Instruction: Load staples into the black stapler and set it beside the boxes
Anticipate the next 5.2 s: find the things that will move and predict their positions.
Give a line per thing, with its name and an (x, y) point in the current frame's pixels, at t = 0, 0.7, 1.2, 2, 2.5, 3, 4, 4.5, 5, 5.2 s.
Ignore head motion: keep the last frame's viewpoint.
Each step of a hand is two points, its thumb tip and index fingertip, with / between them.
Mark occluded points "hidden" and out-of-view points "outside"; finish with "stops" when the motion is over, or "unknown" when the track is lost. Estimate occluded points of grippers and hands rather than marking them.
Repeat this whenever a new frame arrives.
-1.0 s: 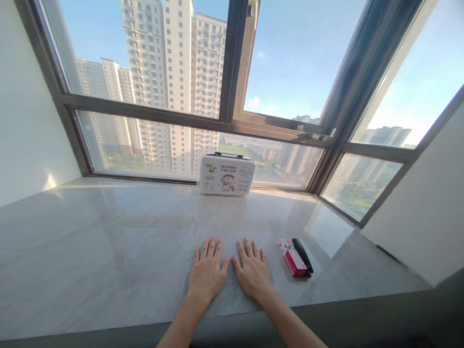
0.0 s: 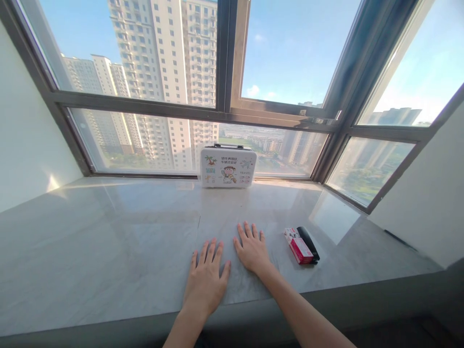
black stapler: (309, 245) (309, 245) (309, 245) (309, 245) (309, 245) (309, 245) (303, 243) (250, 242) (258, 248) (258, 248)
pink staple box: (302, 248) (302, 248) (302, 248) (302, 248) (302, 248) (302, 248) (302, 248) (234, 243) (206, 235) (197, 236)
pink staple box: (301, 256) (301, 256) (301, 256) (301, 256) (301, 256) (301, 256) (301, 256) (234, 251) (213, 245) (213, 245)
small white printed box: (291, 235) (291, 235) (291, 235) (291, 235) (291, 235) (291, 235) (291, 235) (235, 229) stops
left hand: (228, 264)/(224, 244) (229, 261)/(226, 241) (234, 250)/(229, 232) (231, 250)/(226, 233) (227, 267)/(224, 246) (229, 261)/(224, 241) (237, 268)/(232, 246) (239, 246)/(228, 234) (208, 235)/(206, 227) (199, 239)/(196, 228)
right hand: (236, 239)/(240, 226) (237, 243)/(240, 228) (241, 256)/(243, 239) (240, 260)/(241, 242) (240, 257)/(241, 240) (239, 250)/(239, 234) (301, 238)/(298, 245) (254, 238)/(251, 239) (263, 243)/(259, 246) (262, 244)/(259, 245)

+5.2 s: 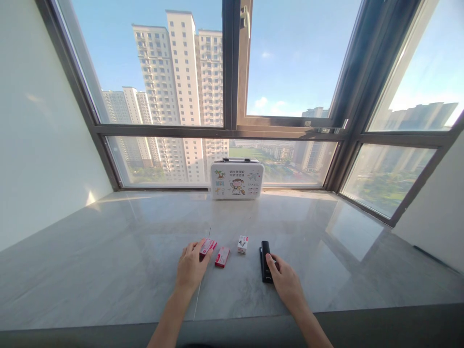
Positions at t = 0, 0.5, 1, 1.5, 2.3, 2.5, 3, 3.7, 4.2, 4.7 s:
black stapler: (266, 261) (269, 272) (248, 260) (252, 261) (251, 260) (251, 260) (251, 260) (251, 260) (248, 260) (244, 260)
pink staple box: (223, 256) (239, 266) (242, 278) (234, 278) (239, 279) (234, 279) (230, 280) (238, 280) (239, 279) (246, 288)
left hand: (210, 250)/(207, 240) (240, 271)/(242, 254) (245, 294)/(247, 268) (231, 289)/(236, 268) (232, 288)/(232, 270) (232, 285)/(233, 270) (231, 286)/(229, 278) (229, 274)/(230, 285) (237, 274)/(238, 272) (250, 296)/(247, 284)
right hand: (270, 257)/(268, 259) (267, 270)/(270, 266) (248, 263)/(247, 252) (282, 246)/(274, 246) (248, 264)/(248, 263) (235, 262)/(235, 262) (233, 275)/(231, 277) (254, 272)/(265, 289) (256, 249)/(256, 247) (243, 266)/(247, 257)

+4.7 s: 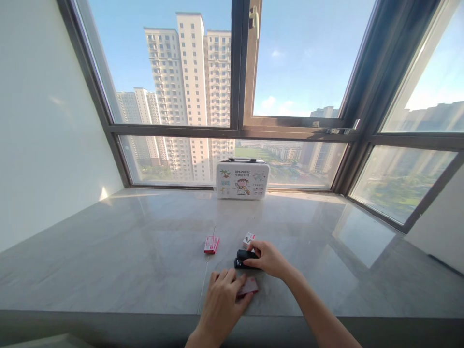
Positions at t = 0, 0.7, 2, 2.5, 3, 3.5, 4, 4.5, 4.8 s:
black stapler: (247, 259) (255, 258) (255, 259) (255, 260) (269, 263) (276, 260) (226, 257) (194, 259) (196, 260)
pink staple box: (211, 246) (216, 245) (213, 245) (213, 245) (229, 241) (243, 237) (212, 242) (181, 246) (181, 246)
pink staple box: (248, 286) (221, 264) (201, 270) (204, 268) (229, 258) (248, 253) (216, 257) (181, 262) (179, 264)
small white printed box: (249, 240) (249, 240) (249, 240) (249, 240) (249, 240) (251, 239) (220, 244) (189, 247) (190, 248)
left hand: (252, 294)/(250, 282) (224, 269)/(222, 261) (209, 275)/(204, 260) (209, 268)/(209, 246) (237, 258)/(233, 241) (252, 254)/(253, 237) (218, 256)/(221, 247) (186, 259)/(189, 250) (183, 259)/(186, 250)
right hand: (246, 264)/(250, 256) (254, 261)/(259, 257) (254, 261)/(258, 255) (254, 261)/(259, 255) (266, 259)/(269, 257) (276, 255)/(272, 256) (226, 255)/(221, 258) (194, 260)/(191, 262) (194, 261)/(192, 263)

